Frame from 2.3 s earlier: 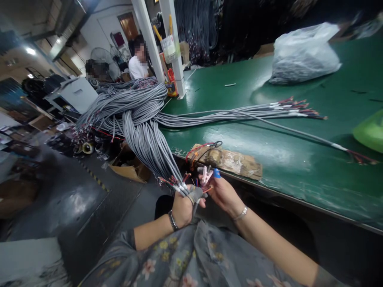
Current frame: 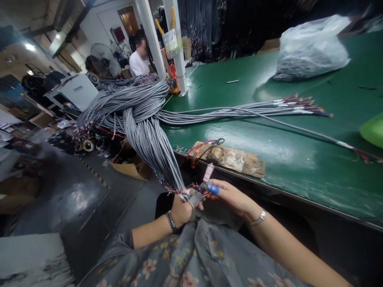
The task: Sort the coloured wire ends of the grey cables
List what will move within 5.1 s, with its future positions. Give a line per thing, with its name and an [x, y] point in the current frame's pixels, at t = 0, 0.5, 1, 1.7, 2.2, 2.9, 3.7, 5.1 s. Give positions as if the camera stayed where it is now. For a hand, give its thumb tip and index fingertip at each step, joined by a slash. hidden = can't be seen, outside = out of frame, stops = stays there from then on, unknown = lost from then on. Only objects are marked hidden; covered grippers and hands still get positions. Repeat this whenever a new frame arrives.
bunch of grey cables with coloured wire ends: [186, 196] [188, 191] [187, 194] [184, 191] [185, 191] [188, 183] [187, 189] [190, 185]
left hand: [204, 192]/[202, 208] [207, 193]/[205, 205] [208, 198]/[205, 208] [201, 191]/[202, 205] [201, 190]/[201, 203] [211, 187]/[206, 197] [209, 191]/[206, 205] [210, 186]/[205, 199]
right hand: [207, 186]/[203, 191] [207, 191]/[205, 193] [198, 190]/[203, 194] [196, 187]/[199, 191] [202, 185]/[205, 193] unknown

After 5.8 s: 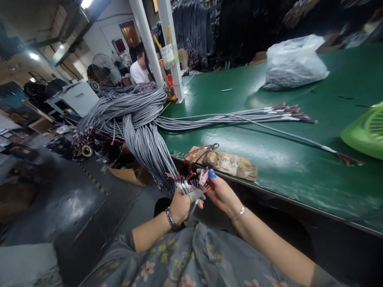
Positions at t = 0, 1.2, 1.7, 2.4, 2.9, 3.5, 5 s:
bunch of grey cables with coloured wire ends: [185, 188] [185, 195] [185, 195] [183, 188] [183, 188] [181, 189] [184, 196]
left hand: [204, 188]/[200, 199] [203, 195]/[199, 209] [201, 193]/[200, 208] [202, 188]/[200, 200] [202, 189]/[200, 200] [200, 188]/[199, 201] [201, 195]/[201, 207]
right hand: [208, 169]/[201, 176] [196, 191]/[198, 196] [195, 189]/[199, 195] [210, 170]/[201, 180] [211, 167]/[199, 173] [210, 170]/[198, 175] [199, 193]/[199, 197]

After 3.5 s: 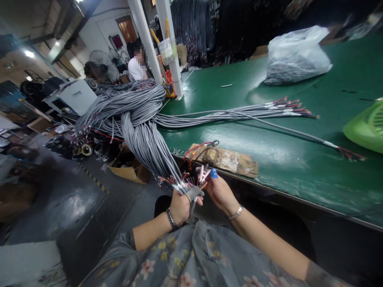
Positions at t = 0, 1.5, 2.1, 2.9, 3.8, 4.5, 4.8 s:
right hand: [210, 168]/[198, 173] [199, 191]/[199, 195] [198, 189]/[201, 194] [205, 186]/[203, 189] [210, 167]/[199, 174] [209, 168]/[197, 173] [206, 166]/[198, 172]

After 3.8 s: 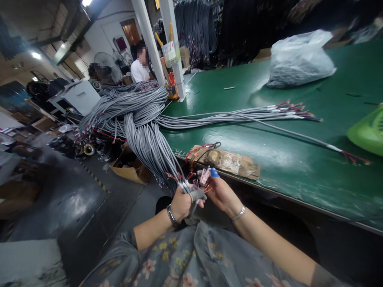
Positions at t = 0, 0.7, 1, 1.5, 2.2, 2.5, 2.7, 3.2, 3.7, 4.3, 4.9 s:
bunch of grey cables with coloured wire ends: [185, 187] [184, 188] [184, 188] [182, 190] [184, 189] [182, 190] [181, 191] [185, 188] [180, 192] [177, 198] [156, 196]
left hand: [206, 190]/[202, 198] [204, 186]/[202, 197] [204, 186]/[201, 198] [201, 188]/[200, 197] [201, 186]/[201, 197] [199, 188]/[199, 197] [198, 188]/[198, 195] [201, 186]/[202, 198] [197, 190]/[197, 197] [200, 199]/[200, 189] [165, 189]/[173, 185]
right hand: [212, 169]/[201, 175] [211, 169]/[198, 175] [208, 167]/[200, 173] [210, 168]/[202, 172] [208, 168]/[200, 173] [213, 166]/[201, 172] [210, 169]/[201, 173] [206, 171]/[199, 178] [216, 174]/[207, 177] [210, 206]/[206, 200] [193, 207]/[191, 209]

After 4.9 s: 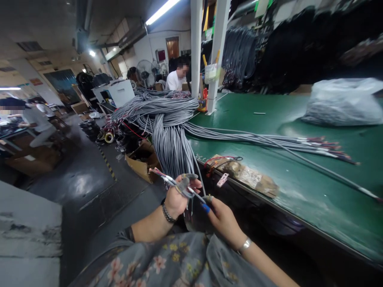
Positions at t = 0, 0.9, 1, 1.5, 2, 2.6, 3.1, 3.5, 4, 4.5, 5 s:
bunch of grey cables with coloured wire ends: [175, 184] [196, 185] [198, 186] [202, 194] [198, 190] [199, 189] [195, 187] [194, 187] [197, 182] stops
left hand: [188, 177]/[194, 178] [215, 194]/[215, 204] [220, 195]/[214, 205] [222, 202]/[213, 209] [217, 200]/[210, 207] [218, 194]/[212, 206] [213, 190]/[210, 203] [211, 190]/[209, 201] [217, 193]/[209, 200] [217, 192]/[212, 197] [219, 194]/[212, 200]
right hand: [204, 205]/[202, 207] [203, 205]/[209, 215] [203, 201]/[210, 212] [213, 193]/[217, 202] [211, 188]/[213, 199] [212, 186]/[213, 193] [216, 189]/[217, 198] [214, 190]/[217, 199] [231, 182]/[219, 187] [228, 174]/[218, 180] [232, 174]/[218, 180]

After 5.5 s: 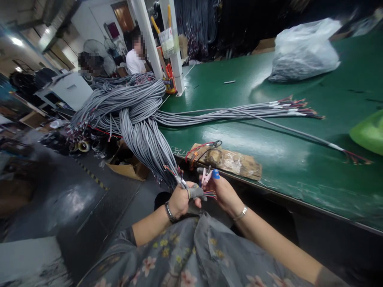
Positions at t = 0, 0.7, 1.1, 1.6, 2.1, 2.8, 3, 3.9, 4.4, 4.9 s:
bunch of grey cables with coloured wire ends: [182, 183] [182, 184] [181, 189] [183, 186] [179, 191] [181, 186] [180, 187] [182, 190] [182, 188] [185, 198]
left hand: [204, 189]/[201, 197] [206, 189]/[201, 199] [203, 192]/[201, 202] [204, 187]/[204, 200] [200, 191]/[198, 202] [200, 183]/[200, 197] [199, 185]/[200, 198] [201, 188]/[201, 201] [201, 187]/[200, 201] [208, 197]/[201, 209]
right hand: [211, 169]/[202, 179] [210, 166]/[201, 174] [210, 170]/[203, 175] [210, 168]/[201, 173] [212, 167]/[203, 174] [209, 167]/[202, 173] [207, 167]/[204, 171] [207, 167]/[204, 171] [211, 165]/[203, 172] [202, 193]/[204, 196]

